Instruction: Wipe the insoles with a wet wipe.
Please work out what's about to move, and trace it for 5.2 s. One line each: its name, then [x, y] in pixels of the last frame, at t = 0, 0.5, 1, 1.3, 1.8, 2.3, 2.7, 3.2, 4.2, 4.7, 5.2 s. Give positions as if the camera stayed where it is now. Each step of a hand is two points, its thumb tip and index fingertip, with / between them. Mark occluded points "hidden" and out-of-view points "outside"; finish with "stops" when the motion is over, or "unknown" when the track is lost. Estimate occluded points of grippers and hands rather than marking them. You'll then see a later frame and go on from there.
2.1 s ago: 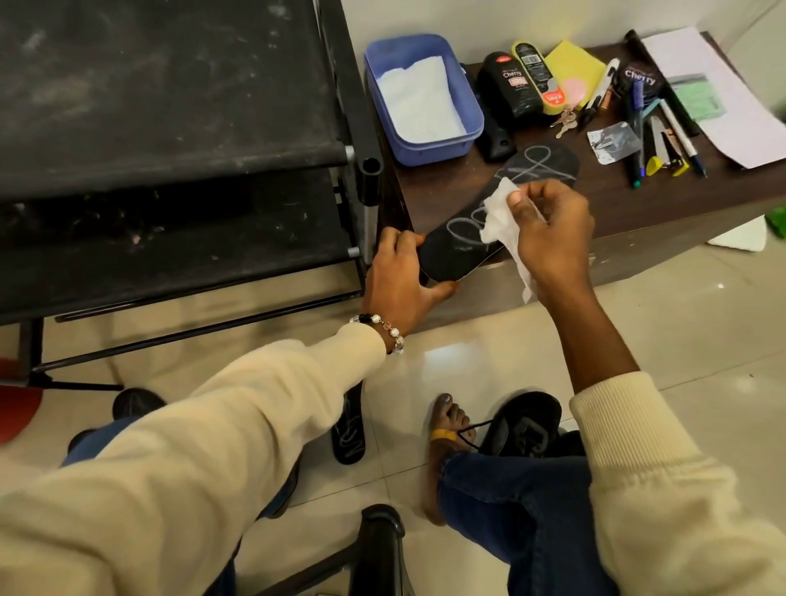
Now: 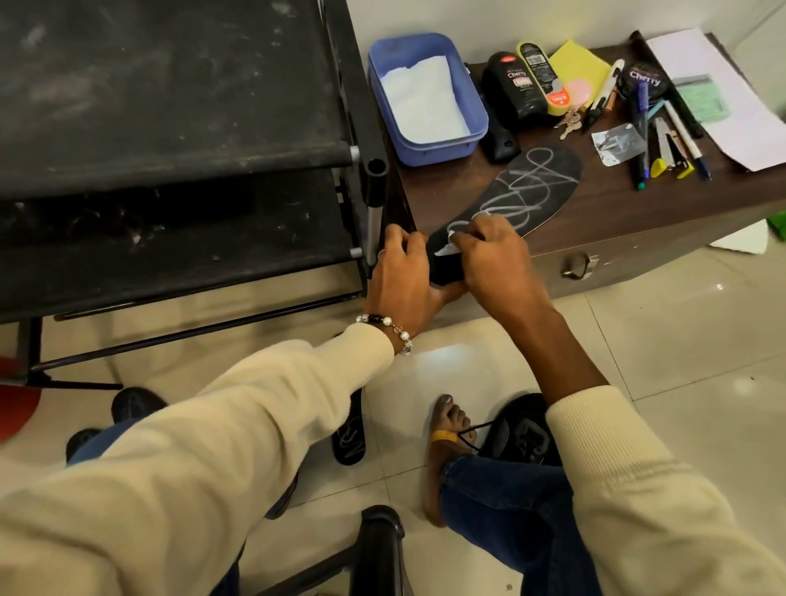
black insole: [501, 209] [502, 209] [503, 207] [505, 208] [497, 211] [498, 216] [499, 216] [499, 215] [502, 209] [500, 203] [512, 198]
white wet wipe: [450, 246] [440, 238] [441, 237] [443, 242] [477, 245] [475, 254] [480, 258] [532, 243] [479, 239] [486, 231] [450, 224]
left hand: [466, 282]/[426, 244] [464, 285]/[425, 247] [466, 283]/[425, 244] [467, 283]/[425, 245] [468, 280]/[426, 239] [468, 280]/[425, 238] [468, 280]/[425, 239] [474, 282]/[421, 216] [476, 268]/[437, 222] stops
right hand: [473, 245]/[461, 237] [454, 243]/[458, 232] [467, 257]/[459, 240] [465, 256]/[456, 241] [496, 249]/[485, 227] [488, 260]/[477, 242] [494, 258]/[482, 236] [528, 218]/[532, 212] [504, 246]/[486, 237] [503, 232]/[489, 225] [461, 227]/[459, 218]

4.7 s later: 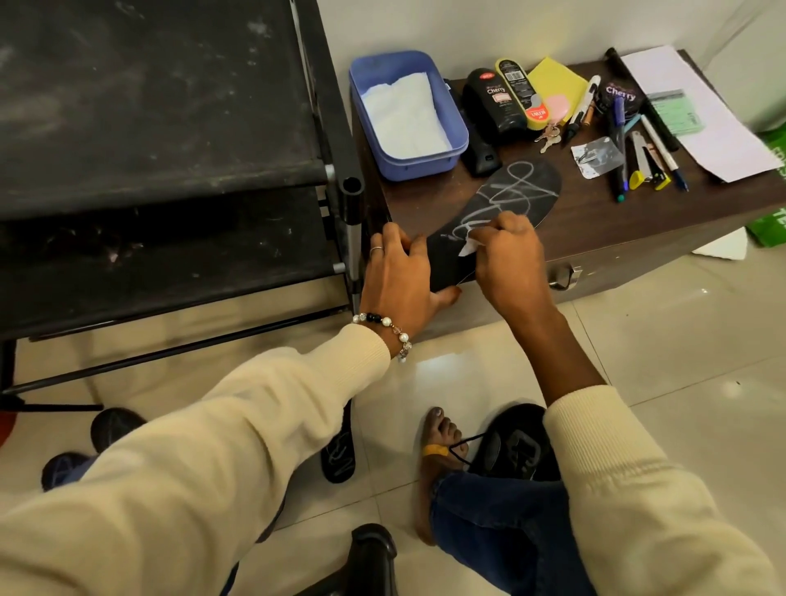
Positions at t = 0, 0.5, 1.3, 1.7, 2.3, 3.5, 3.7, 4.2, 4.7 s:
black insole: [481, 217] [493, 212] [488, 209] [481, 224] [479, 225] [470, 229] [482, 206] [479, 198] [456, 241]
white wet wipe: [469, 245] [433, 238] [443, 250] [463, 259] [467, 259] [478, 241] [448, 244] [446, 231] [462, 234]
right hand: [486, 245]/[472, 239] [444, 241]/[442, 232] [459, 249]/[446, 233] [475, 259]/[463, 245] [483, 251]/[471, 237] [494, 233]/[486, 222] [462, 239]/[453, 225] [456, 220]/[457, 219] [477, 225]/[465, 213]

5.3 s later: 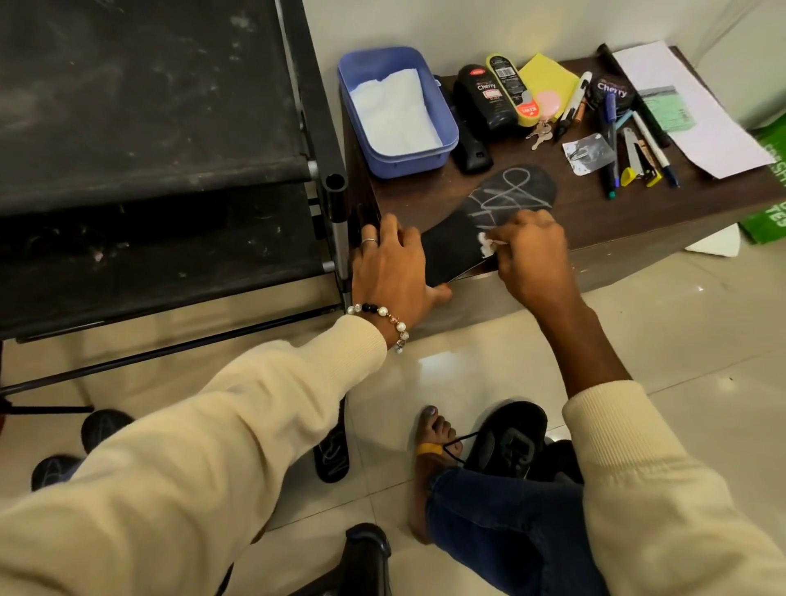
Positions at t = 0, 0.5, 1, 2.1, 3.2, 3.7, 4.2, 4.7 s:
black insole: [459, 234] [460, 235] [460, 231] [454, 230] [448, 237] [443, 240] [446, 234] [453, 237]
white wet wipe: [486, 243] [485, 252] [470, 253] [470, 257] [466, 233] [440, 231] [460, 219] [489, 234]
left hand: [450, 285]/[411, 235] [454, 285]/[410, 234] [463, 273]/[426, 234] [466, 267]/[430, 228] [462, 272]/[430, 232] [466, 271]/[430, 236] [463, 274]/[428, 233] [463, 273]/[429, 228]
right hand: [501, 239]/[491, 226] [500, 245]/[488, 235] [479, 238]/[468, 224] [482, 242]/[468, 232] [483, 223]/[471, 214] [457, 218]/[447, 212] [479, 211]/[468, 203] [507, 227]/[494, 212]

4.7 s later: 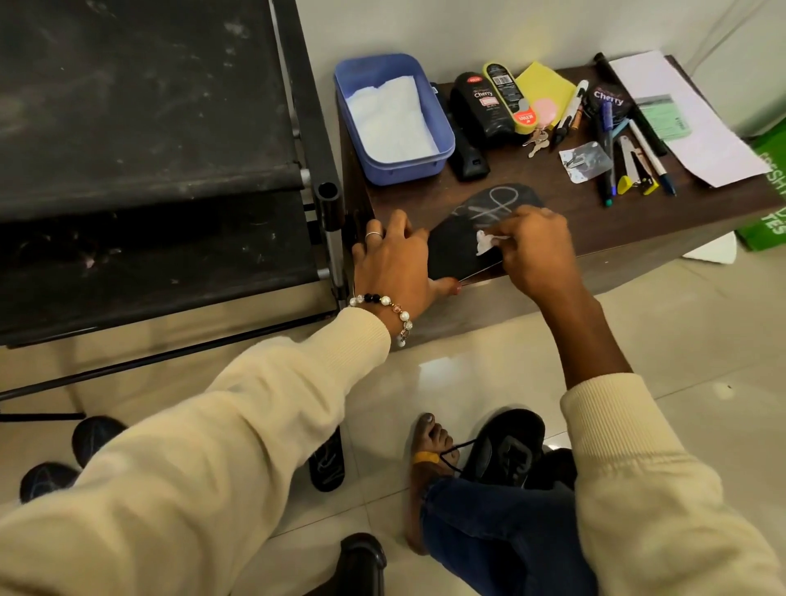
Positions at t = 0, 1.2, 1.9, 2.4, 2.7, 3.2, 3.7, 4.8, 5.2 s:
white wet wipe: [486, 242] [492, 261] [528, 242] [511, 240] [479, 240] [467, 236] [459, 226] [506, 225] [487, 228]
left hand: [459, 281]/[425, 235] [463, 276]/[438, 220] [464, 276]/[439, 228] [464, 277]/[438, 229] [463, 278]/[438, 227] [462, 278]/[437, 228] [460, 279]/[434, 235] [463, 279]/[438, 228] [464, 278]/[439, 229]
right hand: [504, 235]/[491, 220] [502, 250]/[489, 239] [545, 234]/[538, 223] [525, 231]/[518, 218] [490, 232]/[479, 216] [481, 226]/[468, 209] [474, 214]/[464, 205] [525, 220]/[517, 205] [505, 220]/[494, 201]

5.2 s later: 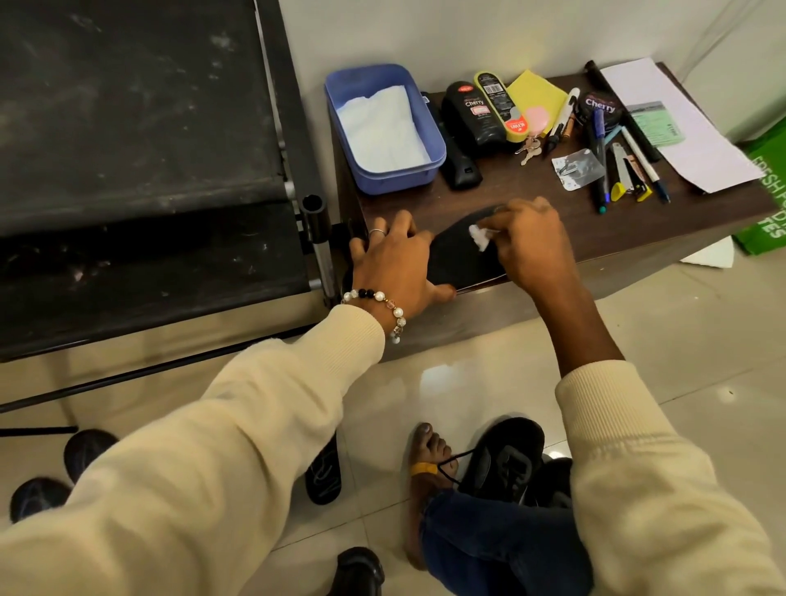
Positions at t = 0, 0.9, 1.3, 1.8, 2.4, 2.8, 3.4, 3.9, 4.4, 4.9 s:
white wet wipe: [480, 236] [489, 215] [495, 218] [492, 214] [509, 229] [525, 241] [538, 231] [561, 232] [515, 254] [495, 260]
right hand: [498, 228]/[487, 209] [505, 214]/[503, 195] [512, 215]/[505, 197] [506, 216]/[503, 195] [529, 230]/[508, 212] [541, 240]/[529, 226] [557, 231]/[547, 215] [564, 212]/[566, 197] [508, 238]/[492, 225] [480, 247]/[468, 236]

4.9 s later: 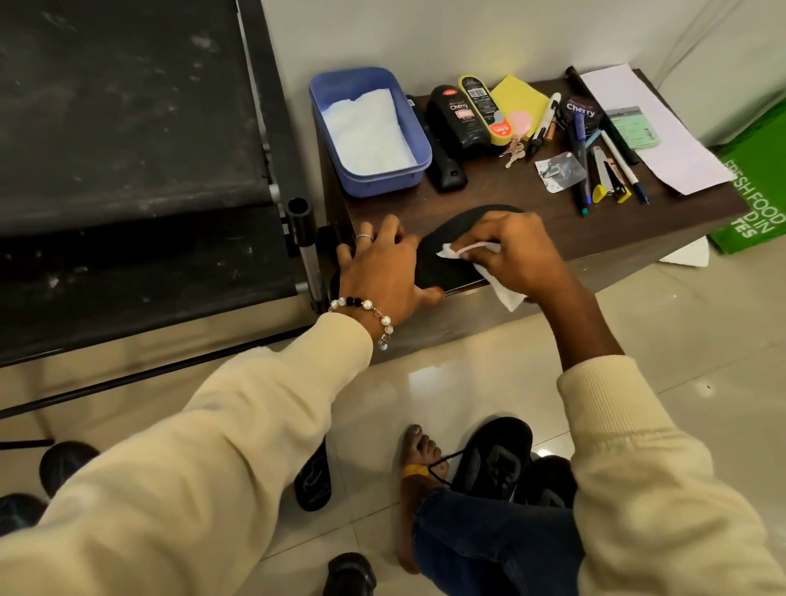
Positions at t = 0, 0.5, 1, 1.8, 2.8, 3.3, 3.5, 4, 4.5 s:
black insole: [435, 258] [439, 257] [438, 256] [461, 232] [453, 237] [446, 257] [452, 276] [389, 438] [355, 465]
white wet wipe: [481, 262] [449, 237] [458, 224] [407, 257] [426, 266] [503, 299] [516, 354] [428, 534] [385, 538]
black insole: [313, 473] [313, 473] [313, 473] [313, 473] [313, 473] [313, 473] [313, 473] [313, 473] [301, 452]
left hand: [443, 290]/[416, 239] [443, 290]/[418, 240] [441, 290]/[416, 239] [409, 307]/[375, 222] [395, 320]/[373, 282] [372, 306]/[371, 311] [376, 345]/[378, 351] [337, 570]/[330, 503] [326, 517]/[330, 500]
right hand: [467, 250]/[454, 238] [449, 230]/[443, 222] [462, 219]/[461, 208] [409, 260]/[404, 249] [429, 266]/[425, 247] [496, 270]/[497, 264] [517, 331]/[520, 324] [393, 505]/[403, 491] [367, 482]/[377, 489]

